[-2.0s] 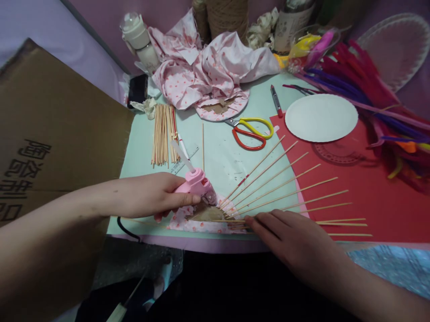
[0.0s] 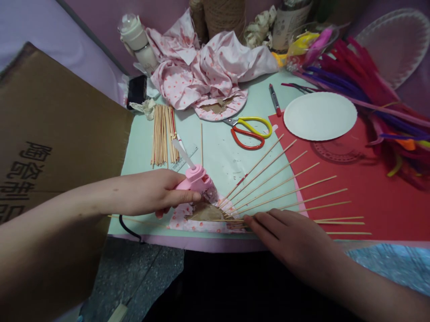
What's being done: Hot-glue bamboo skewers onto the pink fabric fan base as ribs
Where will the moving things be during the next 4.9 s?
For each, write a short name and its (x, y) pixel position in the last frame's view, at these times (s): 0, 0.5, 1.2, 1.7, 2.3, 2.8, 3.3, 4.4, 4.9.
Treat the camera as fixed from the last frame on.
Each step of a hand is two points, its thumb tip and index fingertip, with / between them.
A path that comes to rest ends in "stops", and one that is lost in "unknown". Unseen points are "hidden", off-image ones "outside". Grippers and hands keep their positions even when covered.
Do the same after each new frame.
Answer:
pink hot glue gun: (197, 182) (200, 180) (202, 180) (198, 177) (200, 179) (185, 180) (170, 204) (176, 201) (173, 202)
bamboo skewer: (277, 221) (276, 221) (276, 221) (276, 222) (276, 222) (284, 221) (256, 159) (242, 171) (242, 169)
left hand: (206, 196)/(176, 206) (210, 193)/(178, 204) (212, 194)/(180, 205) (205, 191)/(185, 202) (207, 192)/(184, 205) (191, 196)/(168, 210) (171, 212)/(186, 230) (180, 206)/(195, 215) (180, 206)/(197, 211)
right hand: (273, 230)/(247, 219) (274, 230)/(248, 220) (275, 229)/(249, 220) (276, 229)/(249, 221) (274, 230)/(248, 221) (273, 226)/(249, 219) (251, 164)/(244, 173) (235, 177)/(237, 185) (238, 180)/(236, 181)

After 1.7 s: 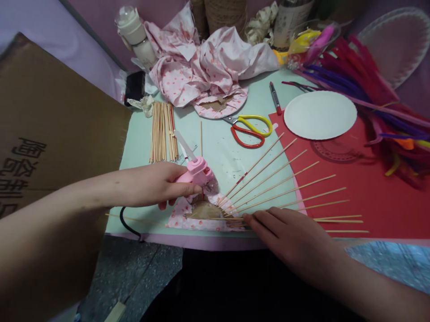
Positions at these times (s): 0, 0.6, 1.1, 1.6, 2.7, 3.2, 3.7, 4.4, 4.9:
pink hot glue gun: (198, 175) (200, 177) (185, 178) (169, 202) (174, 200) stops
red and yellow scissors: (247, 129) (247, 129) (247, 129) (247, 129) (247, 129) (247, 129) (247, 129) (249, 110) (250, 111)
bamboo skewer: (275, 220) (275, 220) (284, 219) (256, 158) (242, 169) (242, 167) (232, 179) (232, 179) (241, 170)
left hand: (204, 189)/(184, 201) (207, 190)/(183, 203) (190, 195)/(167, 208) (170, 211)/(185, 229) (179, 205)/(194, 214) (179, 204)/(196, 209) stops
right hand: (275, 228)/(249, 219) (273, 229)/(247, 219) (272, 225)/(249, 218) (251, 163)/(244, 172) (235, 175)/(237, 184) (238, 178)/(235, 180) (240, 151)/(242, 152) (245, 124)/(242, 124) (229, 185)/(230, 187)

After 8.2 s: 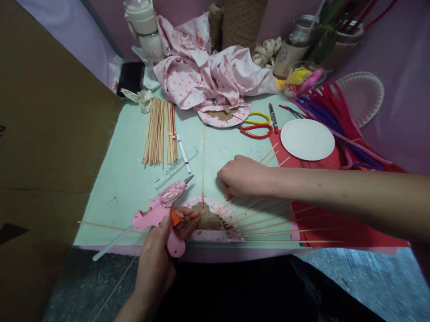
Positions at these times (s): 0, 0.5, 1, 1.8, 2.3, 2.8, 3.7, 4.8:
pink hot glue gun: (159, 210) (160, 212) (158, 213) (160, 216) (164, 216) (158, 219) (154, 226) (138, 233)
left hand: (174, 211)/(185, 212) (171, 211)/(183, 214) (173, 211)/(187, 214) (174, 214)/(191, 209) (178, 216)/(195, 214) (172, 218)/(190, 219) (164, 227)/(179, 231) (148, 232)/(169, 230)
right hand: (229, 195)/(231, 189) (230, 196)/(229, 189) (297, 129)/(299, 133) (234, 271)/(229, 202) (230, 267)/(226, 210) (246, 202)/(237, 188) (164, 146)/(163, 149) (154, 171)/(163, 169)

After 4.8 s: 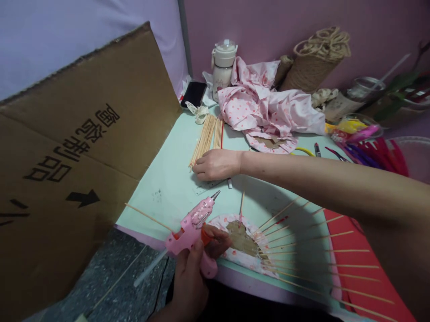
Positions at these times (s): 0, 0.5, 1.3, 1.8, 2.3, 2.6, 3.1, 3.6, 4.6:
pink hot glue gun: (190, 231) (183, 230) (218, 224) (217, 223) (216, 221) (214, 223) (225, 232) (231, 233) (228, 233)
bamboo skewer: (201, 146) (332, 126) (319, 209) (326, 221) (283, 195) (281, 192) (289, 192) (289, 194) (292, 197)
left hand: (203, 234)/(215, 238) (208, 234)/(208, 230) (256, 239)/(249, 238) (254, 233)/(246, 235) (232, 232)/(231, 239) (225, 235)/(224, 248) (235, 246)/(211, 268) (239, 248)/(217, 272) (238, 248)/(216, 273)
right hand: (200, 176)/(205, 175) (420, 100)/outside (376, 191)/(389, 186) (308, 232)/(283, 227) (279, 200)/(270, 204) (277, 197)/(267, 201) (283, 200)/(271, 202) (283, 201)/(274, 204) (284, 205)/(276, 208)

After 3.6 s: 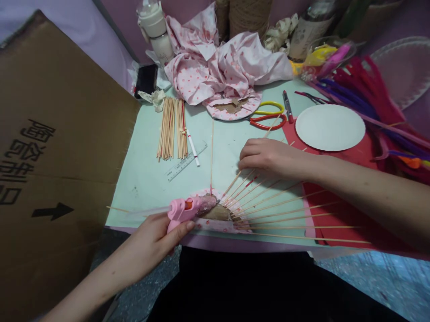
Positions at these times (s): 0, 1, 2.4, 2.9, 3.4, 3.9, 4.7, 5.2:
pink hot glue gun: (188, 208) (185, 209) (178, 211) (179, 210) (180, 210) (180, 206) (176, 209) (184, 210)
bamboo skewer: (251, 157) (254, 158) (249, 161) (248, 163) (248, 165) (252, 166) (260, 163) (265, 165)
left hand: (195, 220)/(175, 244) (192, 220)/(176, 245) (184, 222)/(168, 248) (185, 222)/(172, 246) (187, 221)/(175, 244) (190, 214)/(197, 224) (187, 217)/(192, 231) (193, 218)/(190, 244)
right hand: (244, 165)/(240, 170) (245, 168)/(243, 173) (244, 167)/(239, 174) (243, 170)/(238, 177) (240, 172)/(237, 180) (246, 172)/(241, 179) (252, 175)/(243, 179) (254, 176)/(247, 180)

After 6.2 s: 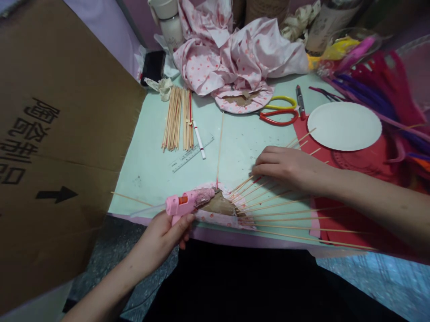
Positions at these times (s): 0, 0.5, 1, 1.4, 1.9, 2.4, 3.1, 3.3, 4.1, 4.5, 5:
left hand: (195, 213)/(187, 238) (193, 216)/(192, 237) (193, 214)/(197, 225) (192, 217)/(193, 238) (192, 218)/(194, 237) (193, 219)/(195, 233) (199, 220)/(194, 240) (204, 217)/(198, 237) (201, 216)/(195, 239) (199, 217)/(197, 237) (197, 215)/(204, 227)
right hand: (261, 172)/(254, 177) (265, 167)/(253, 173) (256, 171)/(249, 179) (255, 178)/(247, 182) (257, 169)/(248, 175) (255, 172)/(248, 179) (264, 171)/(257, 177) (264, 171)/(257, 178) (263, 172)/(258, 177) (261, 171)/(257, 177) (258, 174)/(254, 182)

